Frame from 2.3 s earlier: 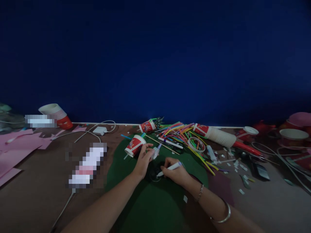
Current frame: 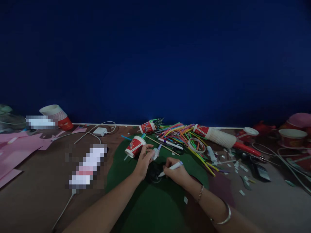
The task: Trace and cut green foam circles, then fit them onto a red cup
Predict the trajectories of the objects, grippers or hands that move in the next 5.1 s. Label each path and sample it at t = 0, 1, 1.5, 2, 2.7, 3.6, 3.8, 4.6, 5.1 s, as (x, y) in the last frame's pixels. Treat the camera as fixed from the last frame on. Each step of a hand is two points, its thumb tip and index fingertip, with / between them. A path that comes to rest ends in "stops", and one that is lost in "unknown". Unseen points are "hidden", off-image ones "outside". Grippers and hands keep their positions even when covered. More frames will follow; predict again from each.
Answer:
right hand: (164, 167)/(168, 169) (161, 167)/(166, 170) (165, 160)/(171, 164) (163, 165)/(168, 169) (164, 168)/(167, 170) (164, 167)/(168, 169) (164, 167)/(168, 169) (163, 168)/(167, 170) (162, 168)/(166, 171)

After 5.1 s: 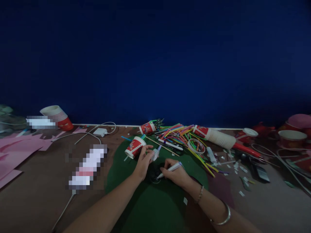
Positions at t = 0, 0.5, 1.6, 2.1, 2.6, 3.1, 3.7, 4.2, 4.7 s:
white marker pen: (170, 170) (173, 165) (181, 159) (186, 156) (186, 158) (190, 154) (200, 154) (195, 152) (184, 165)
marker cap: (159, 148) (159, 148) (159, 148) (159, 148) (159, 148) (159, 148) (159, 148) (160, 147) (162, 143)
small tape roll: (155, 155) (155, 154) (154, 154) (155, 155) (163, 163) (153, 152) (146, 151) stops
red paper cup with straws stuck through it: (135, 148) (135, 148) (135, 148) (135, 148) (135, 148) (128, 152) (126, 154) stops
left hand: (153, 152)/(152, 148) (153, 152)/(152, 148) (151, 150)/(151, 147) (153, 151)/(154, 145) (164, 166)/(162, 149) (151, 155)/(152, 141) (180, 197)/(187, 178) (158, 153)/(158, 149) (162, 143)/(164, 146)
right hand: (162, 169)/(166, 172) (165, 161)/(170, 166) (173, 153)/(177, 161) (183, 148)/(176, 150) (178, 152)/(178, 149) (183, 149)/(183, 147) (190, 146)/(190, 145) (190, 144)/(181, 144) (178, 158)/(177, 158)

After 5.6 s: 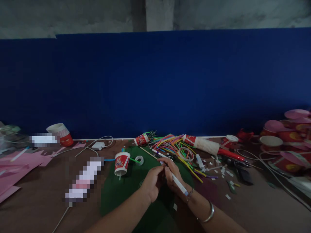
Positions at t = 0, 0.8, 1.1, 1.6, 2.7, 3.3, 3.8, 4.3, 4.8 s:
white marker pen: (176, 181) (161, 162) (153, 159) (144, 164) stops
marker cap: (162, 164) (150, 151) (147, 148) (143, 156) stops
black scissors: hidden (167, 162) (167, 162) (179, 159) (181, 195) (180, 193) (180, 193) (181, 189) (182, 190)
left hand: (165, 166)/(166, 167) (153, 151)/(155, 155) (150, 148)/(149, 154) (171, 192)/(169, 183) (167, 182)/(167, 184) (170, 184)/(170, 183) (172, 188)/(170, 187) stops
right hand: (166, 168)/(159, 161) (166, 162)/(163, 152) (172, 162)/(166, 156) (174, 160)/(173, 158) (177, 186)/(176, 196) (175, 186)/(176, 195) (178, 182)/(176, 192) (181, 177)/(180, 193) (180, 182)/(178, 193)

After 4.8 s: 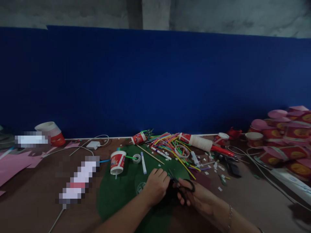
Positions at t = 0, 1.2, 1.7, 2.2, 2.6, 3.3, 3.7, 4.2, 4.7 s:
black scissors: (179, 185) (179, 192) (176, 186) (180, 187) (181, 192) (179, 182) (176, 182) (177, 182) (175, 184)
large green foam sheet: (141, 193) (142, 193) (142, 191) (142, 192) (144, 194) (144, 187) stops
left hand: (167, 182)/(167, 184) (162, 176)/(167, 186) (166, 178)/(168, 186) (162, 178)/(162, 187) (164, 186)/(163, 198) (161, 174)/(160, 190) (160, 175)/(158, 191) (157, 172)/(152, 184) (158, 174)/(153, 187)
right hand: (177, 177)/(175, 188) (178, 184)/(174, 192) (174, 180)/(171, 192) (180, 187)/(177, 194) (182, 191)/(179, 202) (177, 184)/(175, 189) (175, 186)/(173, 189) (175, 188)/(173, 190) (172, 189)/(173, 190)

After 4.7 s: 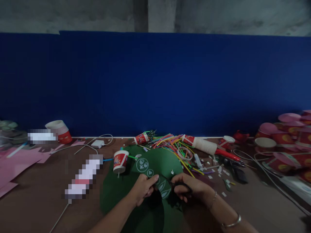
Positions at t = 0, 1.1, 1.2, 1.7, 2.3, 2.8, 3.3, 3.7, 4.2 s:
black scissors: (177, 186) (176, 188) (176, 188) (172, 185) (172, 183) (170, 182) (169, 182) (170, 180) (167, 168)
large green foam sheet: (145, 186) (145, 189) (145, 189) (145, 190) (146, 191) (146, 191) (149, 193) (150, 194) (151, 196)
green foam strip with white drawings: (154, 177) (157, 179) (157, 178) (158, 179) (160, 181) (163, 184) (164, 189) (164, 194) (157, 181)
left hand: (159, 175)/(154, 188) (155, 171)/(154, 183) (155, 170)/(155, 184) (157, 172)/(156, 189) (153, 169)/(152, 180) (153, 168)/(152, 174) (155, 170)/(154, 176) (157, 171)/(155, 178) (147, 164)/(145, 170)
right hand: (173, 191)/(175, 192) (172, 196)/(169, 194) (171, 197)/(167, 194) (165, 195)/(165, 193) (163, 191)/(164, 190) (162, 192)/(163, 190) (162, 188)/(164, 187) (165, 185)/(166, 185) (163, 168)/(163, 171)

